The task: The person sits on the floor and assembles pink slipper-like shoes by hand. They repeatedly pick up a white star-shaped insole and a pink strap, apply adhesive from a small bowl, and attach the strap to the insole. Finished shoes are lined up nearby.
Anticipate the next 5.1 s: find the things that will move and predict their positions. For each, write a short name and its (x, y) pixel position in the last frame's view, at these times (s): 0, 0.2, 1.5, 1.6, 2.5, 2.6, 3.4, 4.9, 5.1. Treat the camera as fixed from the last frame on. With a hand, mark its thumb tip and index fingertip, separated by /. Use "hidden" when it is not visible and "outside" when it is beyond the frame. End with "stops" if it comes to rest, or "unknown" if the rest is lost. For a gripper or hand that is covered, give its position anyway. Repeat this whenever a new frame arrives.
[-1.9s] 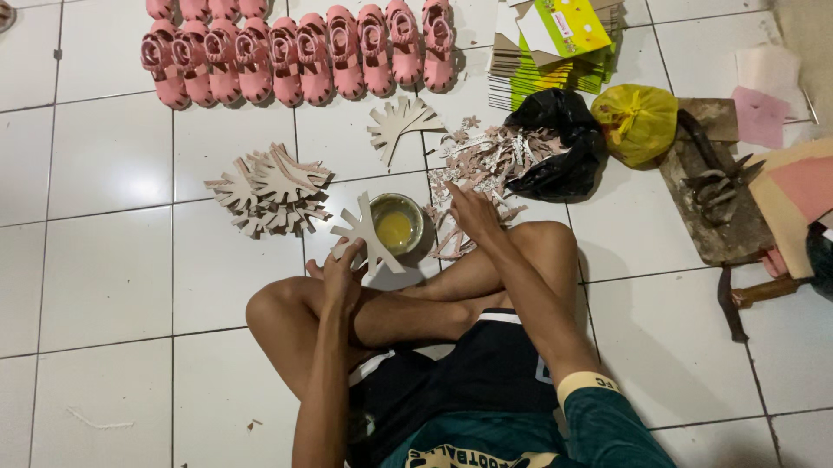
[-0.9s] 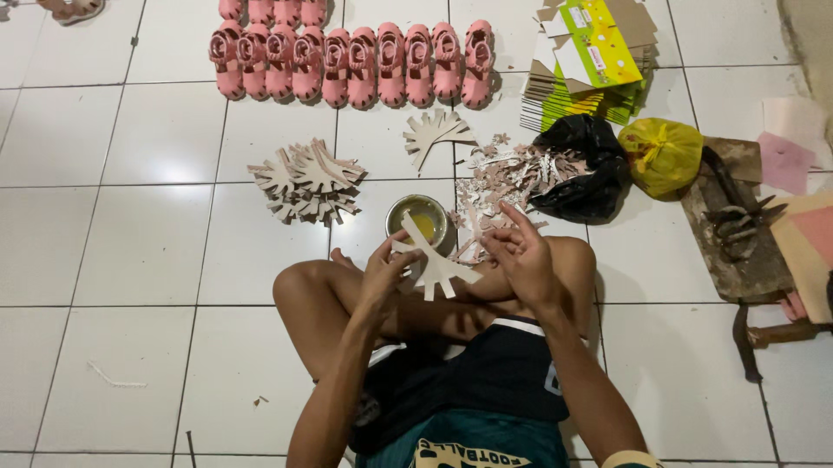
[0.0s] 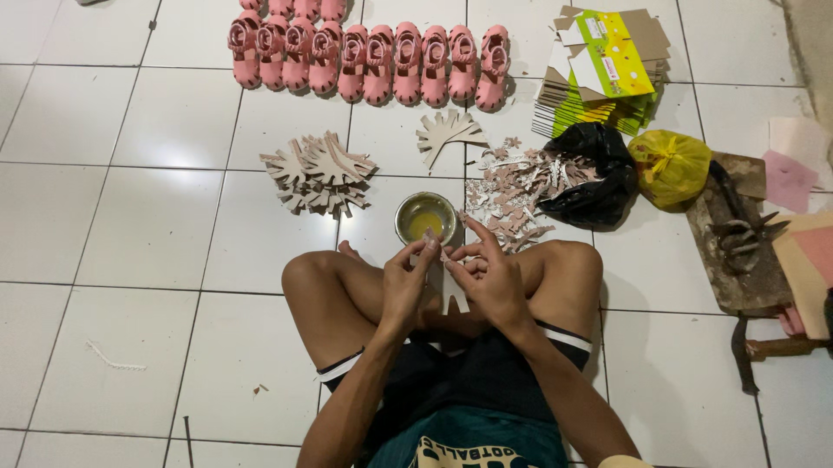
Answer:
white star-shaped shoe piece: (445, 279) (444, 279) (439, 275) (440, 276) (450, 269) (453, 267) (462, 258) (497, 261) (498, 260)
pink perforated strap: (442, 255) (442, 253) (439, 249) (441, 249) (456, 246) (459, 244) (467, 243) (501, 248) (500, 249)
left hand: (433, 244)/(442, 240) (431, 243)/(440, 238) (428, 238)/(438, 230) (431, 247)/(430, 238) (447, 247)/(447, 236) (450, 245)/(449, 235) (457, 247)/(452, 235) (498, 254)/(495, 239) (497, 254)/(493, 240)
right hand: (449, 262)/(467, 216) (446, 265)/(463, 220) (448, 265)/(457, 226) (449, 263)/(459, 223) (464, 259)/(475, 220) (471, 257)/(484, 219) (487, 255)/(517, 211) (549, 252)/(571, 226) (553, 250)/(571, 225)

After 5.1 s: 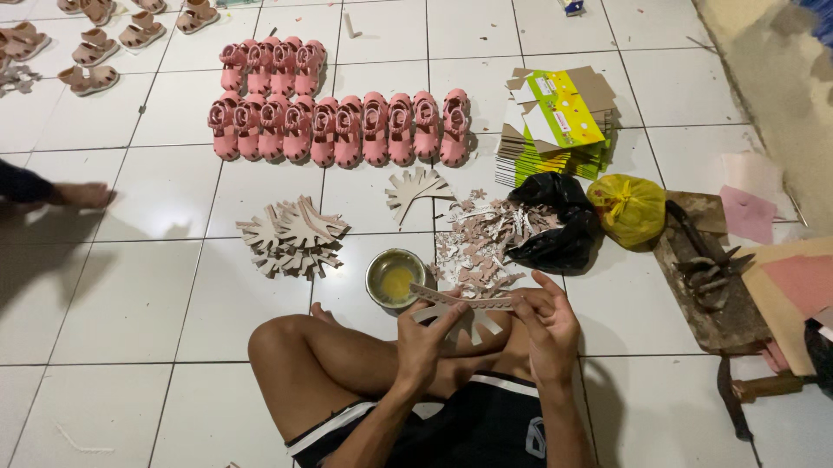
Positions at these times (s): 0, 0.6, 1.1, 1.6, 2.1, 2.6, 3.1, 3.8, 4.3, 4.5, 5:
white star-shaped shoe piece: (466, 313) (460, 318) (446, 313) (444, 316) (449, 347) (449, 363) (441, 345) (427, 313) stops
pink perforated strap: (467, 302) (459, 306) (444, 301) (446, 301) (450, 338) (450, 335) (442, 313) (431, 297) stops
left hand: (462, 308)/(459, 293) (454, 312)/(451, 301) (434, 308)/(431, 302) (431, 302)/(435, 303) (448, 327)/(451, 321) (451, 343)/(450, 340) (433, 317)/(438, 305) (412, 297)/(412, 294) (425, 310)/(421, 302) stops
right hand: (518, 300)/(535, 273) (477, 312)/(496, 277) (476, 301)/(495, 271) (463, 309)/(485, 282) (453, 319)/(466, 278) (457, 318)/(469, 282) (447, 332)/(457, 292) (455, 307)/(493, 260) (456, 300)/(479, 267) (468, 296)/(490, 264) (482, 293)/(503, 264)

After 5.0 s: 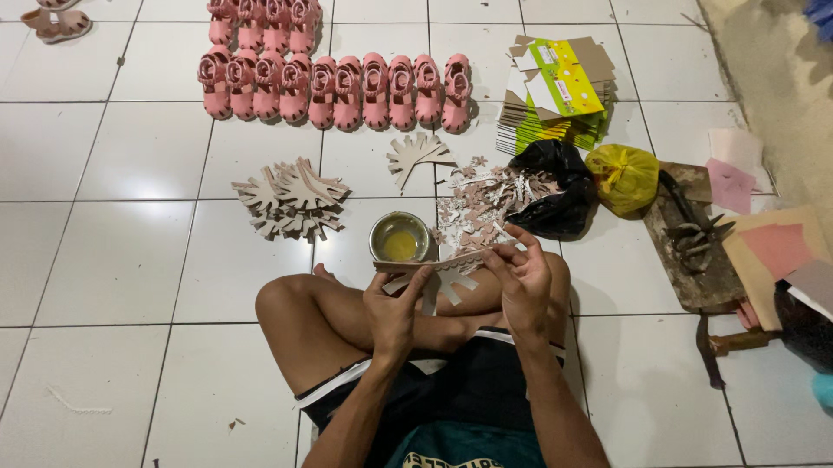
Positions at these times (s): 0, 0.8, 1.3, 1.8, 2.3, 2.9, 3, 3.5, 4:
white star-shaped shoe piece: (437, 277) (444, 278) (454, 288) (466, 297) (460, 302) (446, 310) (444, 310) (433, 301) (426, 298)
pink perforated strap: (440, 264) (445, 261) (460, 267) (474, 281) (467, 285) (452, 291) (451, 290) (434, 284) (427, 283)
left hand: (427, 271)/(421, 264) (431, 264)/(433, 259) (440, 263)/(444, 260) (443, 269)/(451, 263) (425, 276)/(426, 261) (421, 290)/(425, 280) (414, 288)/(419, 277) (421, 290)/(423, 284) (407, 290)/(409, 284)
right hand: (488, 255)/(507, 227) (458, 262)/(486, 225) (471, 269)/(499, 238) (482, 282)/(510, 256) (475, 286)/(499, 259) (461, 293)/(483, 264) (461, 294)/(483, 264) (448, 284)/(470, 254) (472, 275)/(491, 245)

